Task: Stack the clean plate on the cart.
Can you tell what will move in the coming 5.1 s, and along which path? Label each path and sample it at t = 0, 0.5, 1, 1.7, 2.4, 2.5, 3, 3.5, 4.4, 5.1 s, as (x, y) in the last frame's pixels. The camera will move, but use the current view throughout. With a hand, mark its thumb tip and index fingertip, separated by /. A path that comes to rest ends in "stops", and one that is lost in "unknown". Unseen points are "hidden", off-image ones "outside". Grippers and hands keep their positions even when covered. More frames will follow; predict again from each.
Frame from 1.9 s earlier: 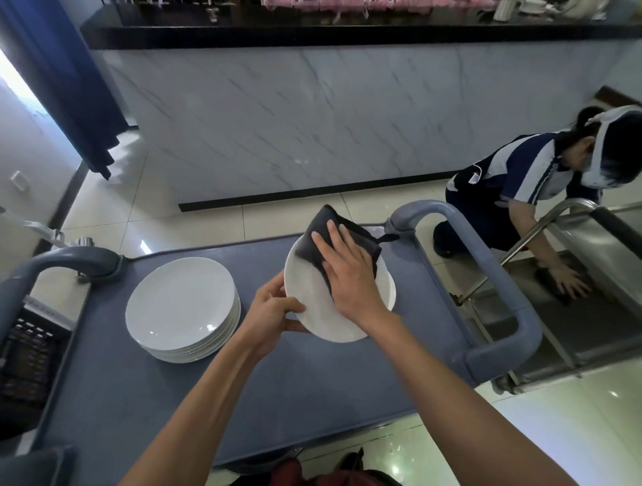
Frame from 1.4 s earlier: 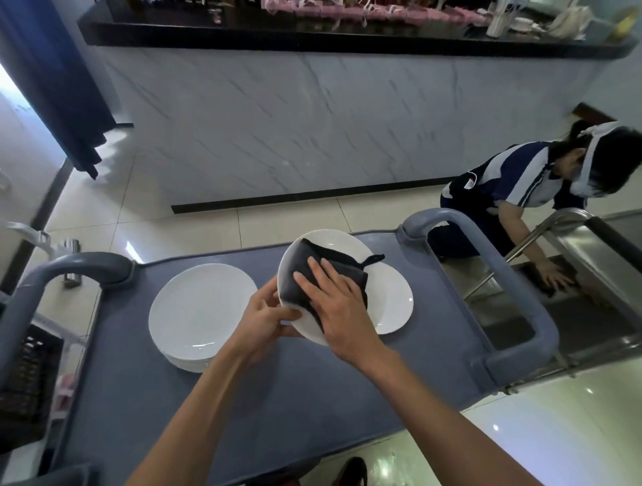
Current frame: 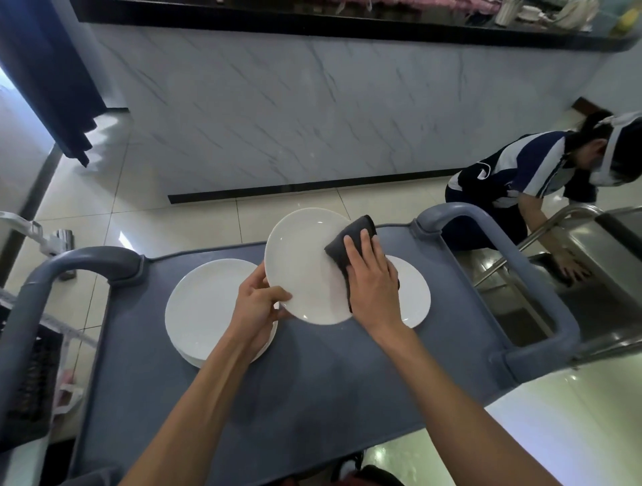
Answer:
white round plate: (314, 267) (319, 258) (315, 257) (330, 275) (340, 279) (340, 279) (337, 283) (342, 276) (314, 268) (321, 258)
dark gray cloth: (353, 248) (335, 272) (347, 271) (377, 270) (382, 256) (379, 256) (369, 268) (382, 275) (351, 303) (334, 279)
left hand: (289, 300)/(293, 262) (296, 297)/(296, 263) (290, 298)/(292, 262) (298, 306)/(307, 273) (302, 287)/(333, 256) (300, 284)/(339, 253) (309, 270)/(344, 253) (289, 272)/(299, 284) (294, 278)/(300, 272) (300, 274)/(309, 266)
right hand: (353, 267)/(351, 238) (324, 297)/(324, 262) (340, 287)/(347, 258) (376, 264)/(398, 237) (383, 257)/(389, 219) (381, 258)/(382, 222) (379, 278)/(371, 247) (396, 278)/(393, 257) (361, 310)/(360, 270) (330, 286)/(330, 260)

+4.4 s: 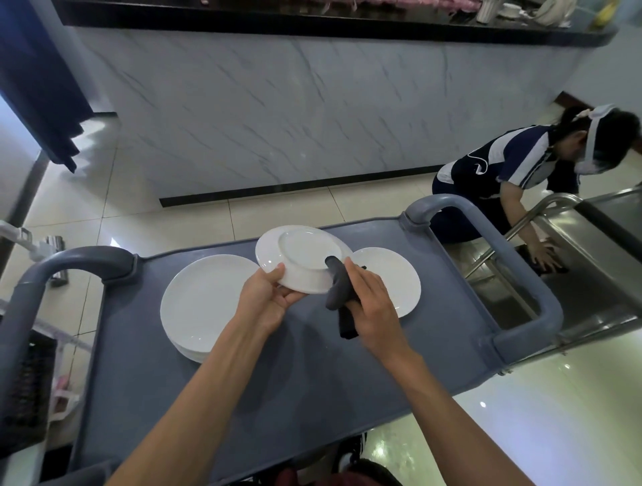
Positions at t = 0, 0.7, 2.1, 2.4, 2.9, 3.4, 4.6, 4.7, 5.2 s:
white round plate: (304, 260) (311, 249) (324, 257) (329, 273) (328, 281) (325, 279) (313, 248) stops
dark gray cloth: (341, 291) (324, 268) (363, 242) (345, 234) (322, 248) (332, 234) (328, 272) (331, 275) (350, 267)
left hand: (285, 269)/(290, 263) (291, 265)/(299, 257) (299, 274)/(307, 264) (310, 287)/(315, 277) (308, 287)/(314, 284) (306, 287)/(314, 275) (290, 269)/(296, 258) stops
right hand: (351, 297)/(349, 258) (319, 274)/(319, 250) (366, 241)/(370, 217) (348, 235)/(348, 212) (309, 265)/(300, 237) (327, 246)/(324, 220) (318, 298)/(317, 271) (320, 301)/(321, 273) (345, 280)/(355, 252)

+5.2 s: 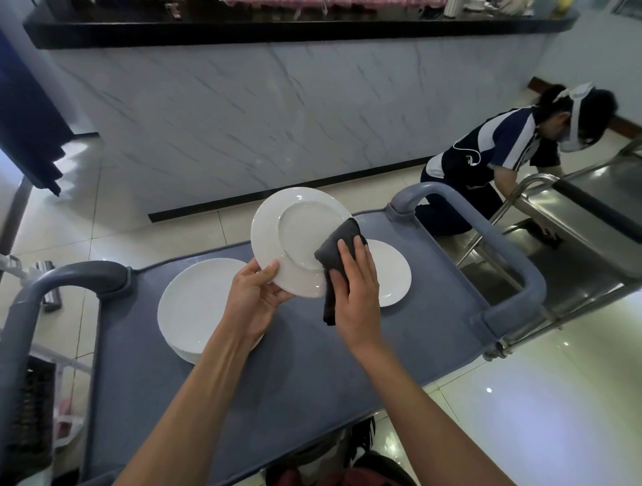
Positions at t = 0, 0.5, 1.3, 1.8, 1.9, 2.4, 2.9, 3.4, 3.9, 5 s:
white round plate: (304, 241) (310, 260) (314, 286) (313, 288) (314, 289) (322, 284) (344, 256) (368, 236) (367, 254) (367, 274)
dark gray cloth: (339, 256) (353, 235) (306, 241) (301, 249) (302, 247) (327, 247) (395, 251) (428, 251) (449, 265) (441, 293)
left hand: (279, 264)/(284, 250) (278, 280)/(288, 271) (287, 294)/(294, 281) (285, 292)/(295, 280) (285, 292)/(295, 279) (295, 292)/(302, 282) (332, 264)/(338, 255) (354, 252)/(363, 254) (375, 276)/(384, 261) (383, 310)/(387, 302)
right hand: (335, 268)/(343, 241) (354, 238)/(357, 213) (297, 255)/(288, 232) (295, 270)/(289, 237) (297, 268)/(292, 236) (329, 259)/(324, 233) (400, 256)/(399, 232) (433, 258)/(433, 233) (454, 272)/(453, 248) (446, 300)/(441, 277)

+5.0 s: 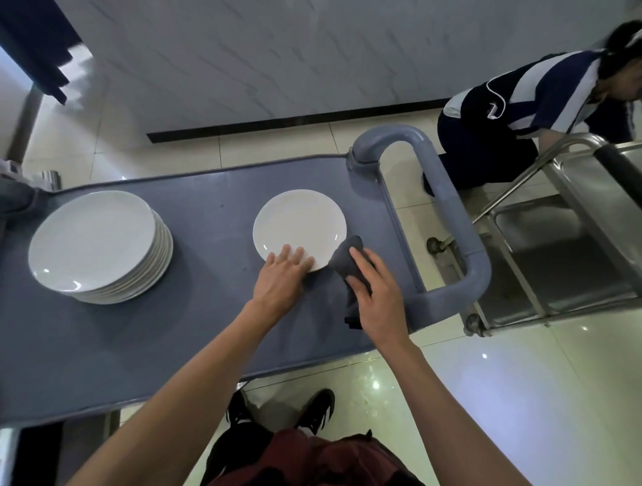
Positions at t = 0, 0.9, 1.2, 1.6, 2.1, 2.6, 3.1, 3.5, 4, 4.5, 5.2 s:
white round plate: (299, 230) (328, 230) stops
dark gray cloth: (348, 269) (203, 235) (110, 214) (79, 231) (91, 236) (81, 230) (75, 223) (83, 220) (159, 183) (263, 177) (254, 226)
white round plate: (92, 240) (92, 240) (92, 240) (92, 240) (94, 242) (76, 237) (69, 231) (102, 232) (198, 234) (235, 227) (244, 217)
left hand: (294, 275)/(305, 266) (135, 257)/(144, 249) (43, 257)/(43, 244) (44, 257)/(38, 251) (39, 259)/(37, 252) (25, 253)/(26, 238) (42, 271)/(21, 216) (66, 271)/(59, 215) (154, 264)/(157, 207) (200, 263)/(194, 202) (211, 231)/(206, 202)
right hand: (352, 277)/(354, 250) (204, 241)/(198, 211) (117, 221)/(104, 191) (84, 243)/(71, 222) (98, 255)/(83, 231) (85, 247)/(79, 227) (80, 243)/(71, 219) (98, 244)/(74, 219) (167, 212)/(140, 175) (267, 202)/(256, 163) (249, 246)/(243, 211)

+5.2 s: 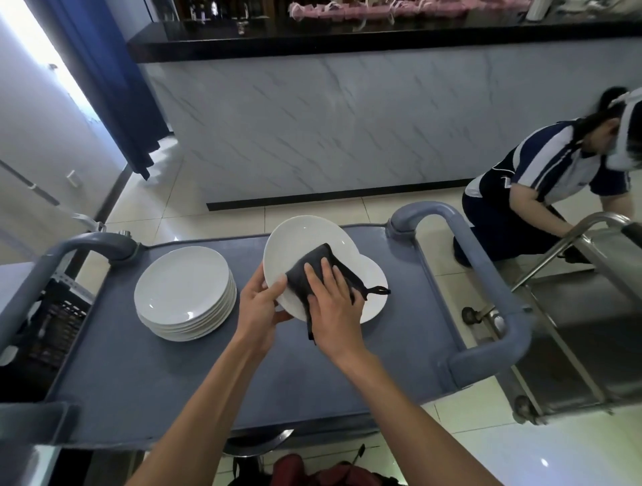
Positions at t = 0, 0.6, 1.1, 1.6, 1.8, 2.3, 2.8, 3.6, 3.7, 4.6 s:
dark gray cloth: (318, 277) (291, 290) (321, 278) (340, 251) (327, 252) (283, 266) (272, 236) (264, 256) (259, 257) (287, 246)
white round plate: (312, 269) (291, 264) (291, 268) (321, 288) (326, 291) (305, 290) (287, 281) (258, 251) stops
left hand: (287, 278)/(285, 255) (258, 274)/(258, 255) (260, 278)/(259, 260) (295, 296)/(293, 270) (303, 304)/(301, 272) (272, 310)/(278, 271) (250, 293)/(257, 255) (226, 273)/(226, 237) (223, 271)/(222, 236) (217, 268)/(224, 239)
right hand: (313, 293)/(309, 264) (293, 310)/(278, 288) (323, 298)/(314, 272) (339, 267)/(329, 242) (325, 269)/(312, 246) (285, 287)/(267, 268) (268, 255)/(259, 231) (252, 274)/(265, 246) (246, 276)/(259, 247) (283, 257)/(295, 230)

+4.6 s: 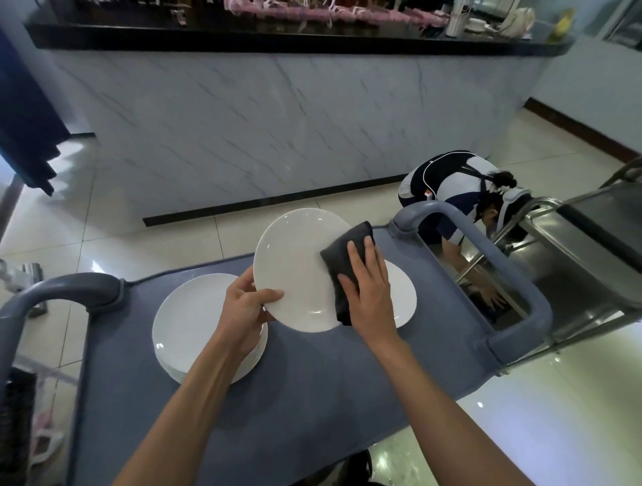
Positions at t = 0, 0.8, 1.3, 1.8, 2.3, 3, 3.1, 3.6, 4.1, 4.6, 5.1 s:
dark gray cloth: (347, 261) (348, 267) (340, 273) (350, 290) (361, 301) (349, 311) (350, 312) (345, 312) (316, 300) (320, 296) (349, 286)
white round plate: (307, 270) (304, 290) (304, 294) (320, 299) (320, 304) (314, 299) (307, 295) (295, 284) (305, 277) (310, 274) (318, 271)
left hand: (282, 296)/(283, 262) (270, 296)/(284, 265) (287, 278)/(313, 260) (297, 288)/(330, 273) (268, 303)/(280, 300) (297, 297)/(302, 294) (296, 296)/(300, 292) (278, 292)/(281, 285) (290, 291)/(297, 283) (292, 289)/(300, 282) (299, 291)/(305, 280)
right hand: (344, 273)/(354, 243) (346, 269)/(361, 230) (344, 278)/(343, 243) (360, 300)/(355, 274) (372, 306)/(372, 283) (361, 317)/(351, 290) (362, 320)/(352, 291) (358, 315)/(352, 282) (324, 307)/(326, 274) (318, 316)/(322, 283) (344, 302)/(358, 273)

